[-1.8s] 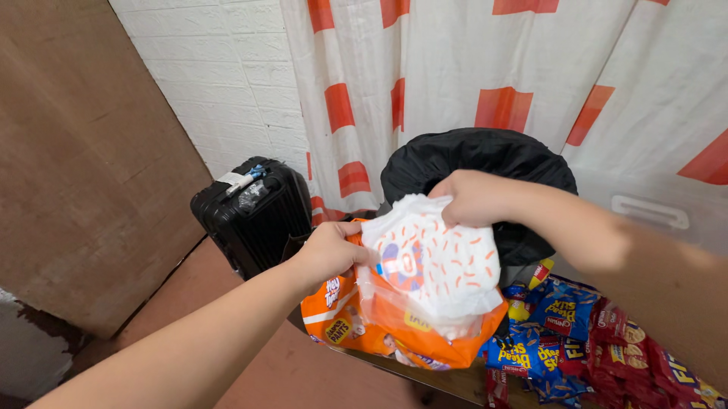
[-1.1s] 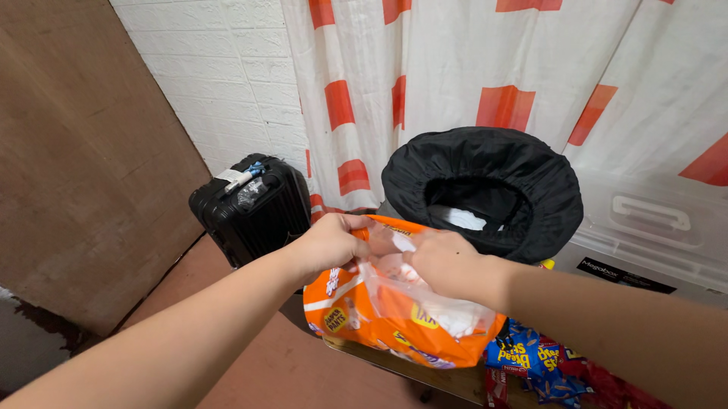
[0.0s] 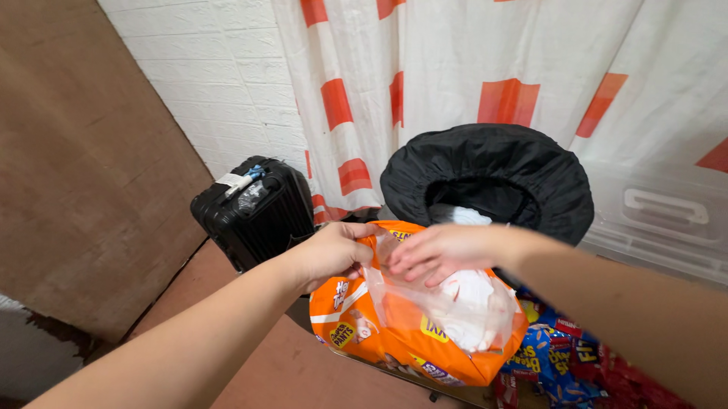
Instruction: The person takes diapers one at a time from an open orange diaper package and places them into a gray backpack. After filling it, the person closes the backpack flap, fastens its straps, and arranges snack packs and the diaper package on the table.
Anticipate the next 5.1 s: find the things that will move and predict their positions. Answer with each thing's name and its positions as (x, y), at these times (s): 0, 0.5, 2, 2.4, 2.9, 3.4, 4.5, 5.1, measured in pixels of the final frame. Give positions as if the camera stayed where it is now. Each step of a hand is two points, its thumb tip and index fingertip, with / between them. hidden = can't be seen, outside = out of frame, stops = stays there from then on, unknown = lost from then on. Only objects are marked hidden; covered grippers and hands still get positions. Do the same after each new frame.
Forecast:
orange diaper package: (412, 309) (422, 310) (413, 289) (417, 289) (422, 309) (416, 329) (414, 317) (418, 324)
white patterned diaper: (464, 217) (464, 217) (464, 231) (475, 236) (507, 188) (485, 250) (425, 270) (422, 284)
left hand: (366, 263)/(384, 232) (357, 198)/(391, 240) (319, 191)/(388, 257) (336, 181)/(393, 250) (340, 176)/(394, 247) (382, 265)/(395, 241) (384, 276)/(402, 245) (368, 282)/(403, 251)
right hand: (413, 260)/(397, 269) (508, 153)/(468, 183) (458, 260)/(459, 246) (471, 234)/(455, 230) (520, 160)/(487, 158) (499, 204)/(464, 200) (422, 301)/(411, 291) (420, 307)/(421, 302)

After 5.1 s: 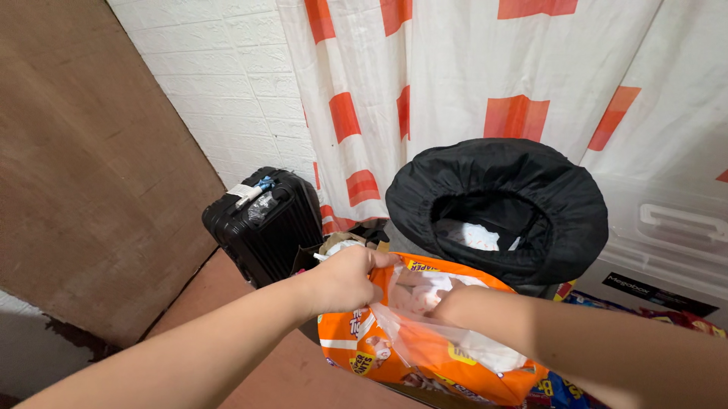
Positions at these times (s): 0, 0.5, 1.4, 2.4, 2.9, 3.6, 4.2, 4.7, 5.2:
orange diaper package: (421, 339) (420, 331) (425, 320) (424, 306) (432, 309) (431, 332) (404, 348) (408, 345) (415, 346)
white patterned diaper: (427, 295) (442, 300) (442, 300) (442, 300) (442, 300) (442, 300) hidden hidden hidden
white patterned diaper: (475, 236) (475, 236) (475, 236) (457, 239) (474, 225) (550, 170) (474, 330) (432, 311) (416, 306)
left hand: (370, 295)/(405, 264) (381, 281)/(396, 254) (342, 204)/(401, 275) (342, 212)/(401, 279) (357, 203)/(410, 275) (396, 298)/(403, 267) (400, 300)/(401, 266) (397, 306)/(418, 266) (374, 309)/(401, 265)
right hand: (425, 319)/(426, 314) (454, 232)/(427, 245) (476, 226)/(491, 244) (466, 253)/(465, 258) (476, 238)/(469, 223) (553, 159)/(540, 149) (490, 301)/(474, 295) (445, 333)/(433, 311) (410, 333)/(423, 335)

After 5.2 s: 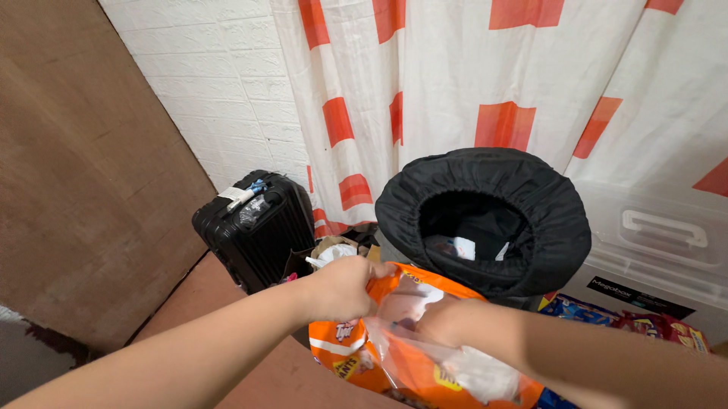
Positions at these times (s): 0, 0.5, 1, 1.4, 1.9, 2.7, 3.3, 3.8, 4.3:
orange diaper package: (409, 347) (417, 317) (434, 323) (442, 319) (432, 307) (424, 297) (430, 309) (432, 345) (424, 337)
white patterned diaper: (412, 307) (402, 274) (429, 283) (429, 283) (429, 283) (429, 283) (429, 283) hidden hidden
white patterned diaper: (457, 248) (457, 248) (457, 248) (457, 248) (457, 248) (466, 238) (467, 227) (472, 263) (426, 317)
left hand: (370, 308)/(398, 266) (347, 279)/(374, 240) (366, 281)/(386, 238) (373, 275)/(390, 237) (372, 285)/(396, 245) (369, 293)/(396, 252) (380, 280)/(400, 243) (386, 272)/(406, 240) (393, 279)/(409, 229)
right hand: (405, 334)/(417, 336) (375, 298)/(371, 292) (467, 200)/(447, 209) (483, 215)/(474, 235) (462, 229)/(475, 243) (455, 253)/(458, 258) (489, 241)/(477, 248) (499, 242)/(463, 230) (400, 294)/(391, 288)

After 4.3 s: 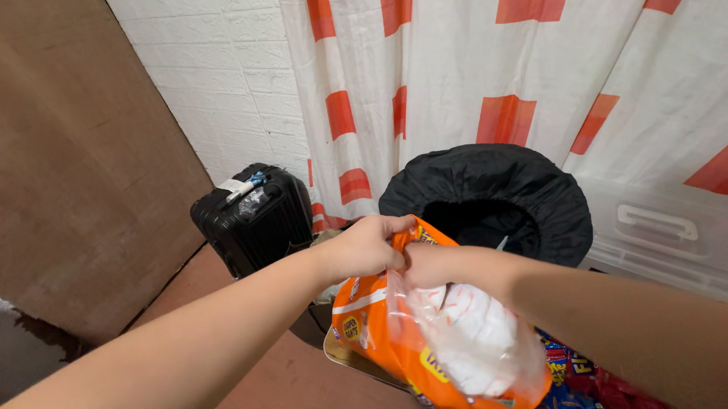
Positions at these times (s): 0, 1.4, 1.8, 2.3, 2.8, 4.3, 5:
orange diaper package: (432, 324) (425, 340) (407, 327) (386, 347) outside (412, 375) outside
left hand: (402, 267)/(416, 219) (349, 205)/(368, 185) (362, 196)/(371, 188) (389, 237)/(378, 221) (404, 237)/(386, 225) (379, 251)/(384, 239) (383, 260)/(354, 168)
right hand: (404, 285)/(395, 279) (504, 329)/(497, 302) (480, 158)/(483, 167) (447, 98)/(445, 105) (450, 249)/(451, 213) (503, 230)/(489, 223) (542, 154)/(499, 132)

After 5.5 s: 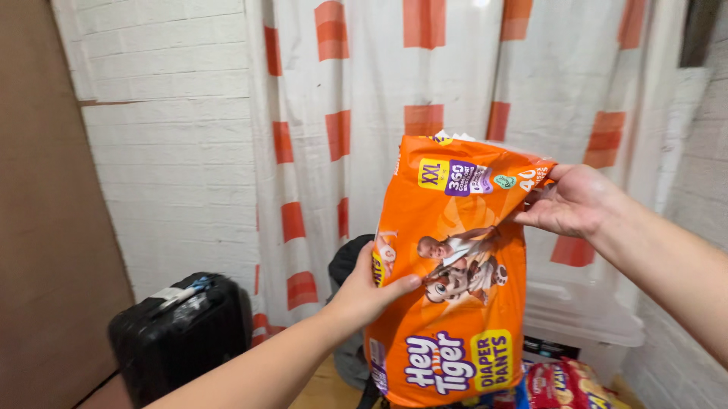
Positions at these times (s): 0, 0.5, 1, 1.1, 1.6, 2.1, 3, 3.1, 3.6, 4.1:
orange diaper package: (453, 270) (567, 253) (607, 183) (597, 188) (534, 237) (544, 252) (520, 250) stops
gray backpack with black lining: (353, 301) (353, 301) (353, 301) (353, 301) (353, 301) (353, 301) (395, 278) stops
left hand: (415, 281)/(388, 241) (501, 274)/(458, 261) (496, 248)/(492, 262) (486, 244)/(480, 256) unknown
right hand: (534, 167)/(511, 157) (659, 145)/(621, 140) (660, 113)/(639, 101) (633, 131)/(620, 119) (494, 238)/(496, 242) (496, 275)/(500, 259) (408, 332)/(411, 342) (403, 327)/(404, 334) (419, 303)/(416, 309) (418, 303)/(418, 317)

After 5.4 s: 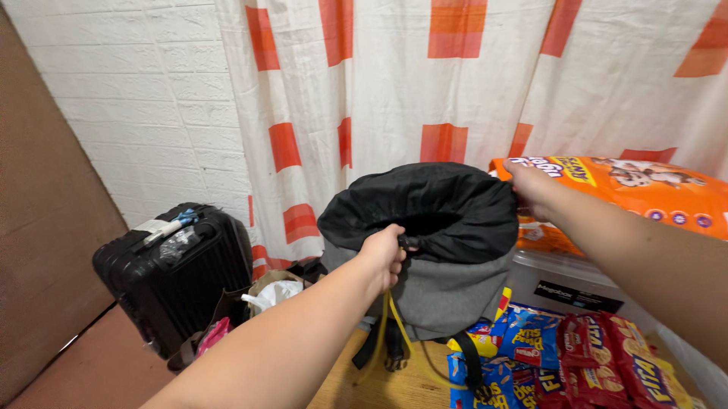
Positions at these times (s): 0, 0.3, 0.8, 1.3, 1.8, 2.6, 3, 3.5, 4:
gray backpack with black lining: (419, 250) (409, 257) (417, 234) (412, 242) (415, 261) (413, 251) (414, 247) (401, 240) (391, 236)
left hand: (401, 226)/(412, 246) (384, 241)/(389, 258) (413, 193)/(414, 211) (385, 167)/(406, 172) (367, 226)/(356, 229) (328, 191)/(341, 182) (369, 246)/(378, 246) (412, 326)/(395, 342) (456, 303)/(472, 291)
right hand: (504, 160)/(496, 179) (480, 174)/(468, 193) (510, 69)/(471, 91) (476, 216)/(457, 219) (476, 276)/(445, 262) (506, 220)/(490, 216) (496, 209)/(486, 199) (469, 195)/(463, 197) (464, 200)/(452, 202)

